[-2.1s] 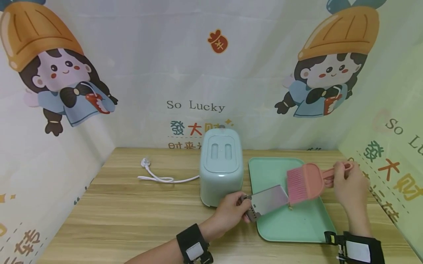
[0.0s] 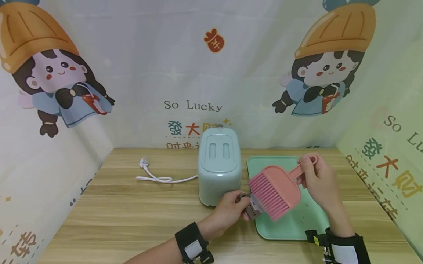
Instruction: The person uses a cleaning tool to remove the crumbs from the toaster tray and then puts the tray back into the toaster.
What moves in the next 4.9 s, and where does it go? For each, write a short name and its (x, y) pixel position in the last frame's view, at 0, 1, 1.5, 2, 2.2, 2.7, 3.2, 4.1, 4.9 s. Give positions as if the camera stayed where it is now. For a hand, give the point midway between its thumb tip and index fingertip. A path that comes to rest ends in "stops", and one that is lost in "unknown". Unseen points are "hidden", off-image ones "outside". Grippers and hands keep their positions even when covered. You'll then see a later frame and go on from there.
pink hand brush: (282, 187) (307, 175) (306, 184) (303, 178) (306, 182) (304, 175) (310, 183) (311, 183) (312, 179)
metal crumb tray with gray handle: (255, 206) (265, 200) stops
right hand: (291, 159) (322, 156) (316, 160) (316, 157) (316, 159) (317, 156) (315, 159) (318, 160) (320, 158)

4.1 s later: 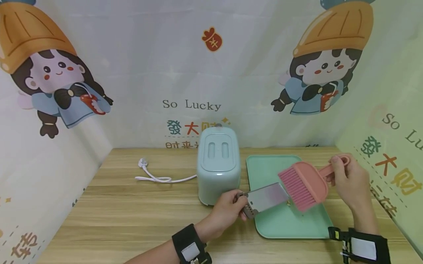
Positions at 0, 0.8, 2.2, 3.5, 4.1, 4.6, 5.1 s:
pink hand brush: (310, 182) (311, 178) (311, 182) (305, 183) (306, 184) (319, 176) (328, 168)
right hand: (317, 159) (319, 157) (322, 159) (311, 156) (314, 157) (330, 155) (344, 160)

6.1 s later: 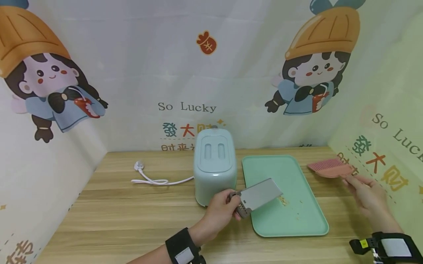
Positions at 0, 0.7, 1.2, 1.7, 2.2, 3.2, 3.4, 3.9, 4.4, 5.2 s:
pink hand brush: (334, 170) (333, 174) (330, 178) stops
metal crumb tray with gray handle: (258, 196) (258, 195) (258, 195) (259, 195) (258, 195) (260, 189) (260, 189) (261, 194) (250, 215) (226, 234)
left hand: (234, 193) (234, 192) (234, 192) (235, 193) (234, 193) (238, 190) (238, 192) (214, 176) (197, 141) (200, 140)
right hand: (329, 170) (331, 181) (326, 188) (324, 192) (318, 183) (245, 194) (246, 194) (250, 201) (245, 224) (230, 243)

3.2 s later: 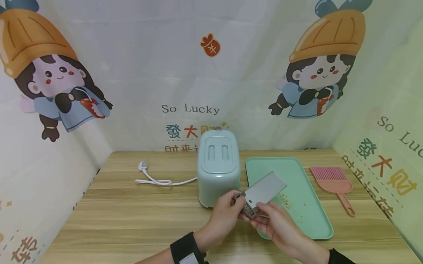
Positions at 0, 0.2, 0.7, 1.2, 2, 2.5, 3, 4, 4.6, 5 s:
metal crumb tray with gray handle: (262, 193) (262, 193) (264, 198) (251, 219) (227, 238) (222, 236) (222, 230) (220, 222) (220, 220) (220, 218)
left hand: (239, 194) (239, 195) (216, 178) (199, 143) stops
right hand: (247, 198) (248, 198) (252, 205) (246, 229) (231, 248) (224, 244) (222, 237) (220, 216) (221, 210) (221, 209)

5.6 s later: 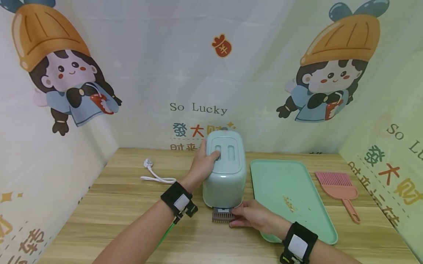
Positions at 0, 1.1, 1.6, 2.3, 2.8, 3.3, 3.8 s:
left hand: (207, 141) (205, 193) (205, 192) (205, 190) stops
right hand: (226, 207) (230, 195) (229, 194) (229, 192) stops

